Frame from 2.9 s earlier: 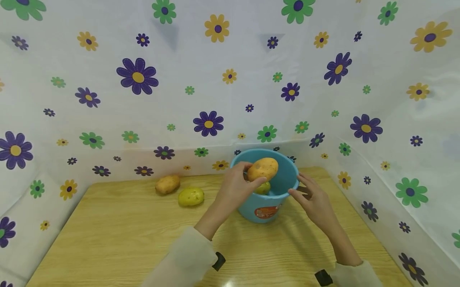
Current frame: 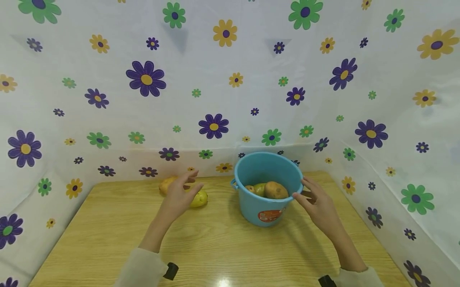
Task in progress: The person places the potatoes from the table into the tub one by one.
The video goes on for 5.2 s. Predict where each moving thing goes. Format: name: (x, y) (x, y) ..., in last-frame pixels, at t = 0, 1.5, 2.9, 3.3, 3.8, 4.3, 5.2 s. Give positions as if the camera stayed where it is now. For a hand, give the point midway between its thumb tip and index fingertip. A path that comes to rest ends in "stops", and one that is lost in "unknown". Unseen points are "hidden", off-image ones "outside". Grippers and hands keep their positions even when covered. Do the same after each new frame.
yellow-green potato: (198, 199) (198, 199) (198, 196) (199, 194) (203, 188) (214, 178) (248, 166)
left hand: (204, 176) (190, 195) (194, 194) (195, 194) (199, 189) (210, 179) (244, 166)

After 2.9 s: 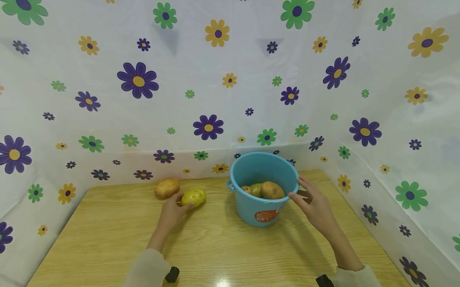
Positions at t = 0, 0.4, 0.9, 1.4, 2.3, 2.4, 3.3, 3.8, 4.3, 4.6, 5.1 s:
yellow-green potato: (193, 199) (194, 196) (198, 190) (209, 180) (243, 166) (245, 166) (254, 179) stops
left hand: (190, 196) (191, 195) (195, 191) (205, 181) (239, 166) (242, 167) (250, 160) (245, 159) (225, 160) (208, 164) (180, 170)

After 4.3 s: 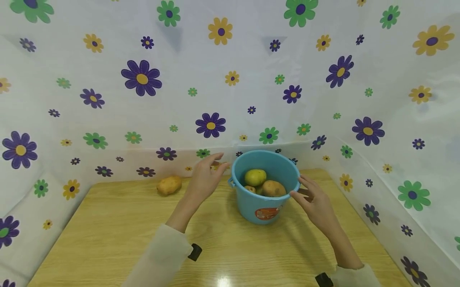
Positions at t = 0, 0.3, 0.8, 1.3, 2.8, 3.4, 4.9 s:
left hand: (227, 158) (210, 162) (182, 168) (164, 174) (165, 183) (167, 184) (172, 188)

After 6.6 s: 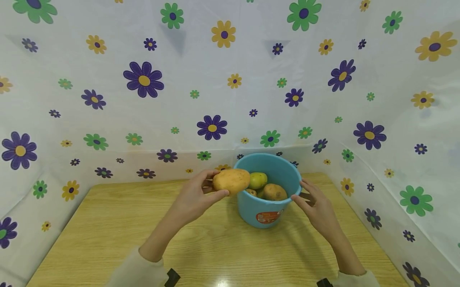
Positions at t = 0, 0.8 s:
oblong golden-orange potato: (231, 181) (258, 174)
left hand: (226, 181) (253, 174)

